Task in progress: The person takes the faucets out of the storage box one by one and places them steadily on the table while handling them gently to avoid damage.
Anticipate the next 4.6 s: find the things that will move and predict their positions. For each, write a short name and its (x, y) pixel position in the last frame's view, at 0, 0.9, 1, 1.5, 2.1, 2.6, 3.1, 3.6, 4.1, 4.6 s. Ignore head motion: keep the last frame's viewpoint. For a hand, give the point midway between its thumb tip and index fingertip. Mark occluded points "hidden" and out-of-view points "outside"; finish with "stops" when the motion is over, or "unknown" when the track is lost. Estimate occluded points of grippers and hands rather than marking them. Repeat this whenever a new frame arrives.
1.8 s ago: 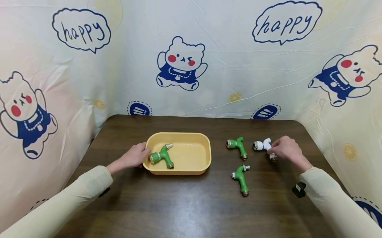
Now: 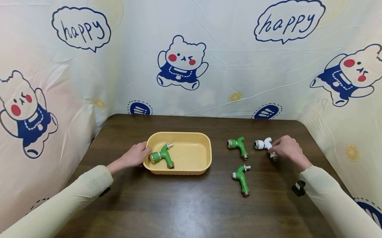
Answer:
right hand: (265, 150) (266, 151) (266, 151) (266, 152) (267, 150) (268, 146) (261, 145) (253, 148) (248, 150) (242, 152)

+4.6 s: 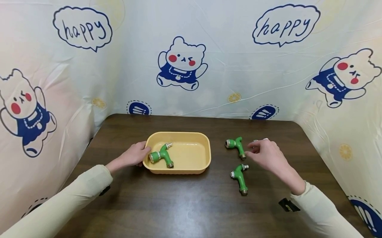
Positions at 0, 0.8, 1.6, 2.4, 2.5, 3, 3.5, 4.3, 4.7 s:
right hand: (241, 151) (231, 151) (223, 150) (216, 149) (216, 148) (214, 147) (210, 145) (199, 143) (194, 142)

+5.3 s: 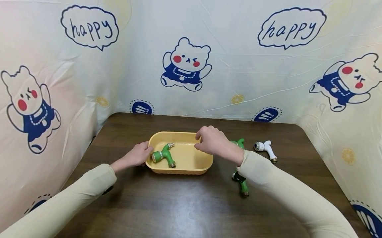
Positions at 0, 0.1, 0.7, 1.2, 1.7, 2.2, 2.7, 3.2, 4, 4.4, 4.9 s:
right hand: (190, 143) (189, 144) (183, 143) (179, 145) (176, 148) (173, 148) (169, 150) (166, 152) (163, 156) (165, 156) (173, 156)

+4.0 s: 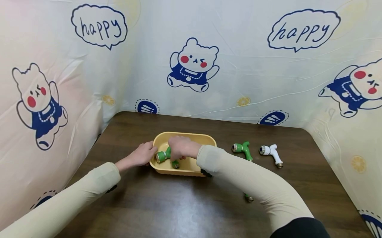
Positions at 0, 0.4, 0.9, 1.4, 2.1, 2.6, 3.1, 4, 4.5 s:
green faucet with metal nozzle: (169, 155) (170, 155) (175, 156) (175, 155) (175, 156) (178, 155) stops
right hand: (168, 156) (170, 156) (177, 156) (179, 152) (177, 156) (180, 155) (179, 155) (183, 155) (183, 155)

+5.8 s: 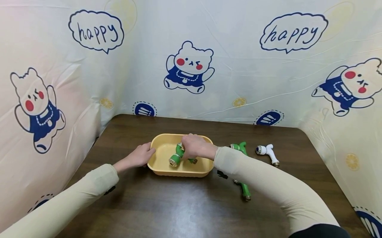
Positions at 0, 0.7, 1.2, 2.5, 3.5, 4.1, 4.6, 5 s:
green faucet with metal nozzle: (180, 155) (181, 154) (182, 153) (186, 152) (188, 151) (189, 151) (190, 152) (193, 151)
right hand: (180, 156) (181, 155) (183, 153) (186, 154) (189, 154) (190, 154) (192, 155) (194, 154)

